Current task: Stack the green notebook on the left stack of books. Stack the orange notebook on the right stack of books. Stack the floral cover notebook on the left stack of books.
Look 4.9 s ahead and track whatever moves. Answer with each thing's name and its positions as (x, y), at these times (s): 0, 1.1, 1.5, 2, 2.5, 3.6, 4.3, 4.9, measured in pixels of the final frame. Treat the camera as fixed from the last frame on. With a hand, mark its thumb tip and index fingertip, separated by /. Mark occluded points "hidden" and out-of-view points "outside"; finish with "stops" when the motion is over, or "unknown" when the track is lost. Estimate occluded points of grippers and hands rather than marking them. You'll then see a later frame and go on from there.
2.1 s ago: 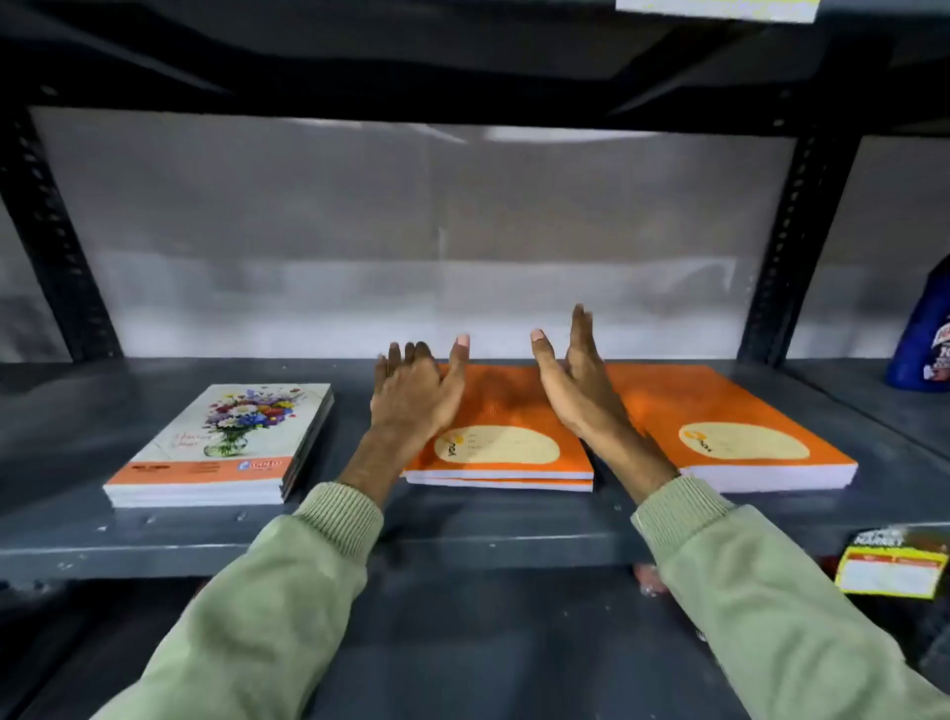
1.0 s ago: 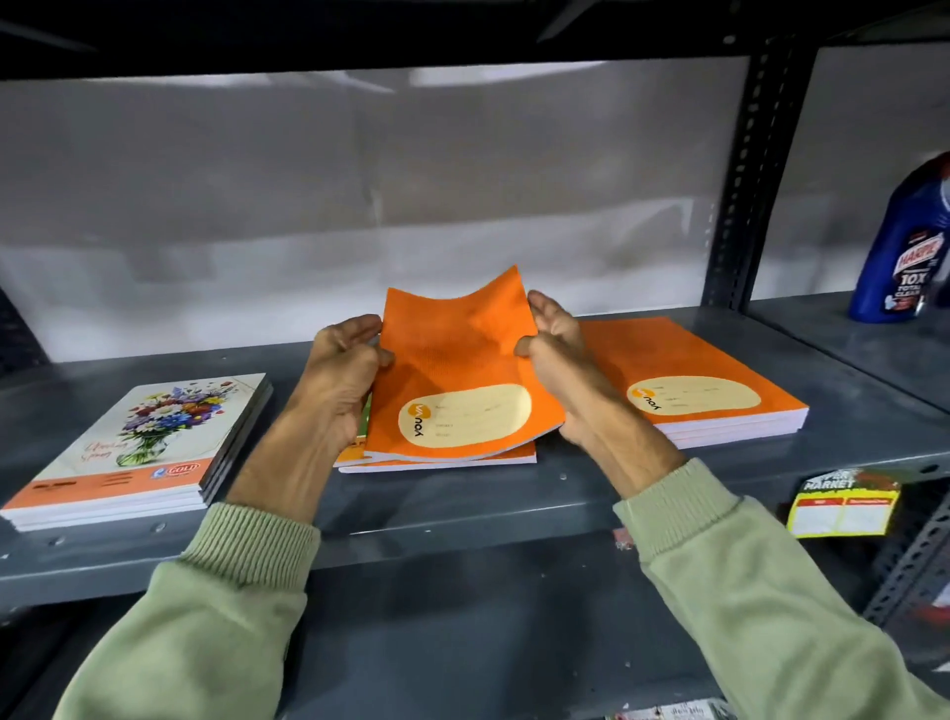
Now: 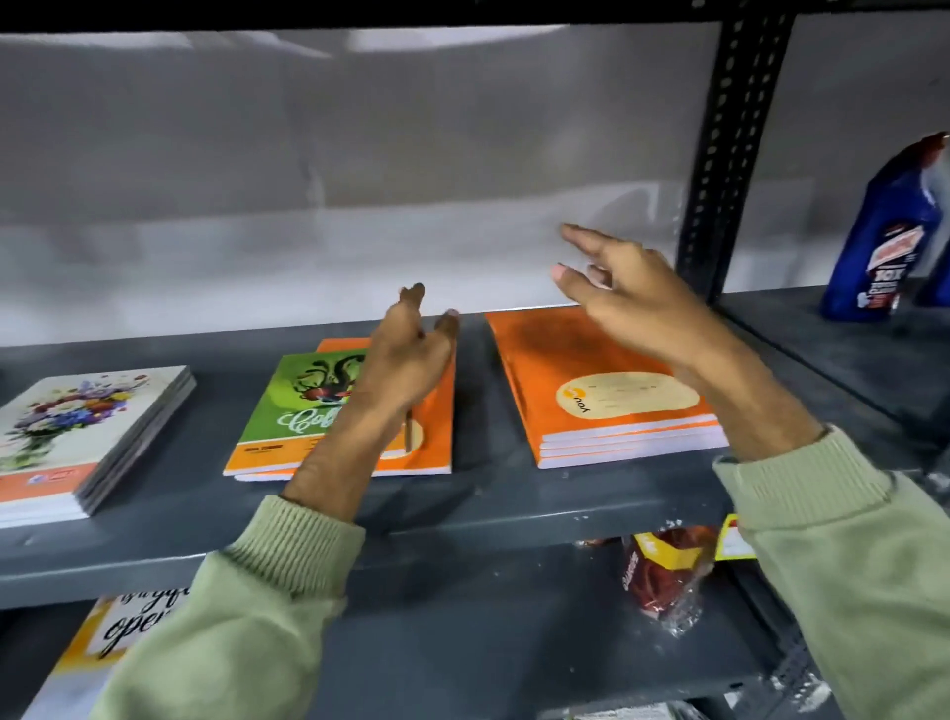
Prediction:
green coffee notebook: (312, 405) (145, 348) (70, 426) (62, 430) stops
orange notebook: (423, 404) (423, 404) (423, 404) (423, 404) (351, 403) (581, 326) (581, 343) (581, 343)
floral cover notebook: hidden (79, 450) (79, 450) (79, 450) (79, 450) (79, 450) (79, 450) (296, 400)
left hand: (450, 311)/(416, 285) (49, 342)/(52, 314) outside/(15, 407) (221, 318)/(230, 338) (315, 374)/(323, 409) (503, 329)/(519, 321) (401, 314)/(376, 296) (303, 399)/(309, 391)
right hand: (553, 266)/(562, 220) (181, 328)/(177, 311) (62, 397)/(148, 360) (292, 287)/(370, 275) (396, 360)/(430, 348) (641, 308)/(639, 266) (518, 260)/(522, 232) (364, 332)/(398, 345)

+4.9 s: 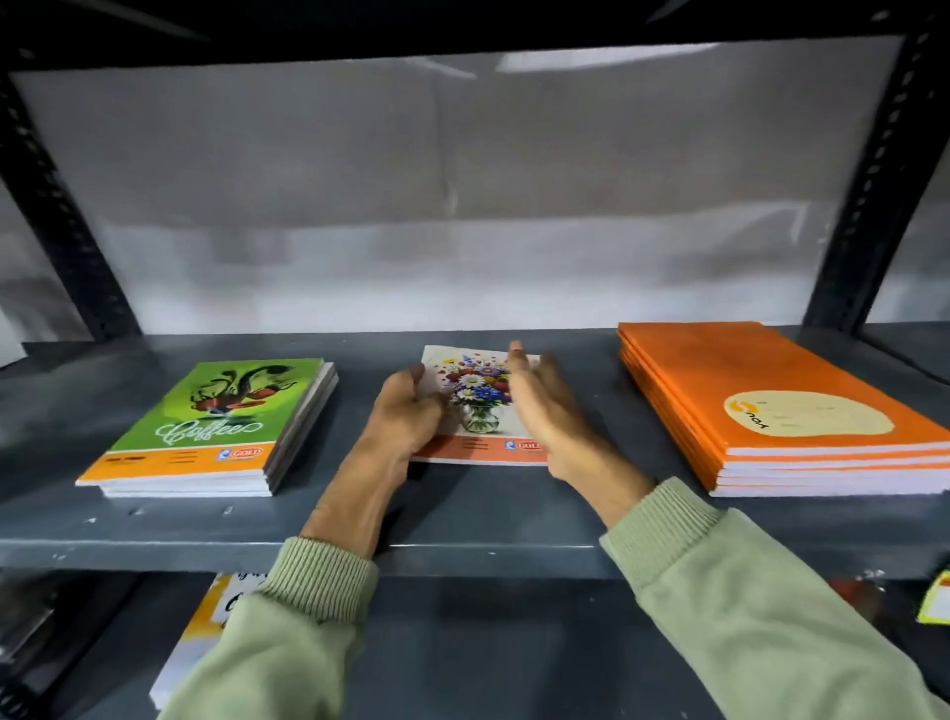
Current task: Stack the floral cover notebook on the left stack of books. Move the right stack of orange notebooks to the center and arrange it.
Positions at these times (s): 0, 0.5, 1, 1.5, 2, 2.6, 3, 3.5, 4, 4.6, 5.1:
floral cover notebook: (478, 404) (329, 354) (225, 410) (266, 391) stops
left hand: (447, 403)/(454, 395) (267, 353)/(271, 306) (174, 383)/(176, 404) (159, 354)/(205, 386) (120, 436)/(150, 413) (135, 471)/(151, 414) (139, 477)/(154, 412) (128, 459)/(151, 415) (94, 366)/(185, 392) (186, 251)/(223, 324) (623, 273)/(615, 307)
right hand: (515, 341)/(533, 356) (394, 298)/(384, 316) (223, 346)/(295, 342) (285, 365)/(293, 381) (193, 449)/(283, 387) (218, 479)/(268, 405) (225, 479)/(269, 409) (205, 455)/(279, 392) (282, 385)/(289, 379) (359, 303)/(391, 305) (781, 253)/(753, 259)

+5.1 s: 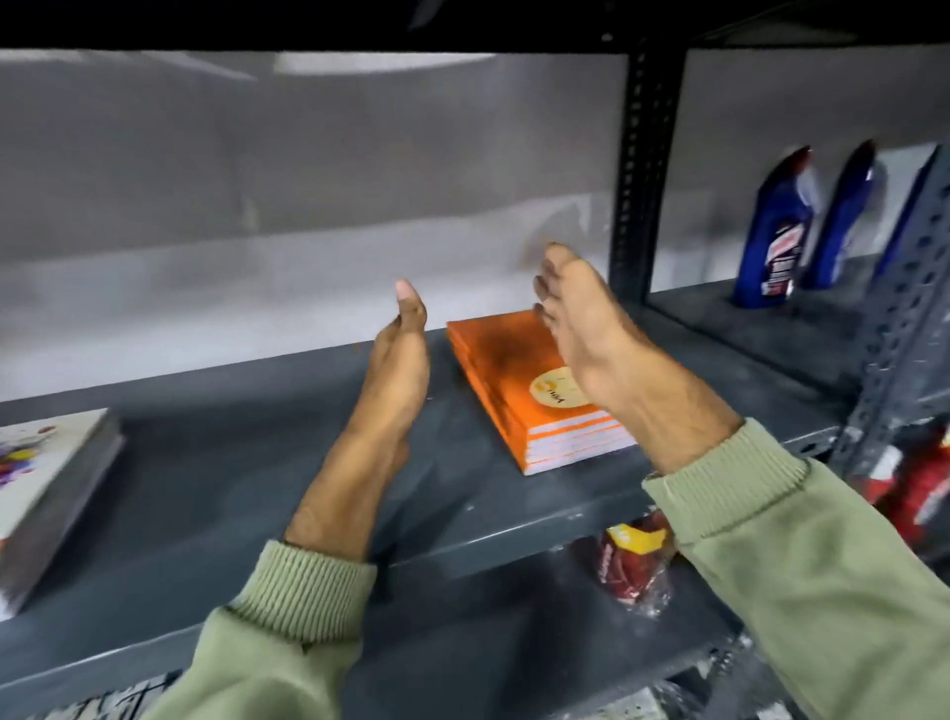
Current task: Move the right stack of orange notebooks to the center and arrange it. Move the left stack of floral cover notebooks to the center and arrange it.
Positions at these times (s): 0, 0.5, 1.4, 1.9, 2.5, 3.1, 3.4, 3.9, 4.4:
orange notebook: (531, 365) (531, 365) (531, 365) (531, 365) (531, 365) (530, 367) (442, 387) (419, 392) (419, 392)
stack of orange notebooks: (531, 386) (531, 386) (531, 386) (531, 386) (531, 386) (535, 384) (448, 407) (430, 409) (430, 409)
left hand: (402, 278)/(418, 310) (483, 340)/(531, 359) (584, 439)/(522, 382) (589, 436)/(537, 392) (585, 398)/(549, 381) (462, 365)/(467, 367) (353, 388)/(360, 392) (152, 353)/(175, 351) outside
right hand: (539, 244)/(528, 250) (632, 325)/(604, 352) (654, 431)/(613, 368) (654, 431)/(619, 379) (679, 371)/(623, 347) (607, 336)/(590, 358) (510, 354)/(493, 376) (420, 271)/(433, 257) (13, 427)/(30, 403)

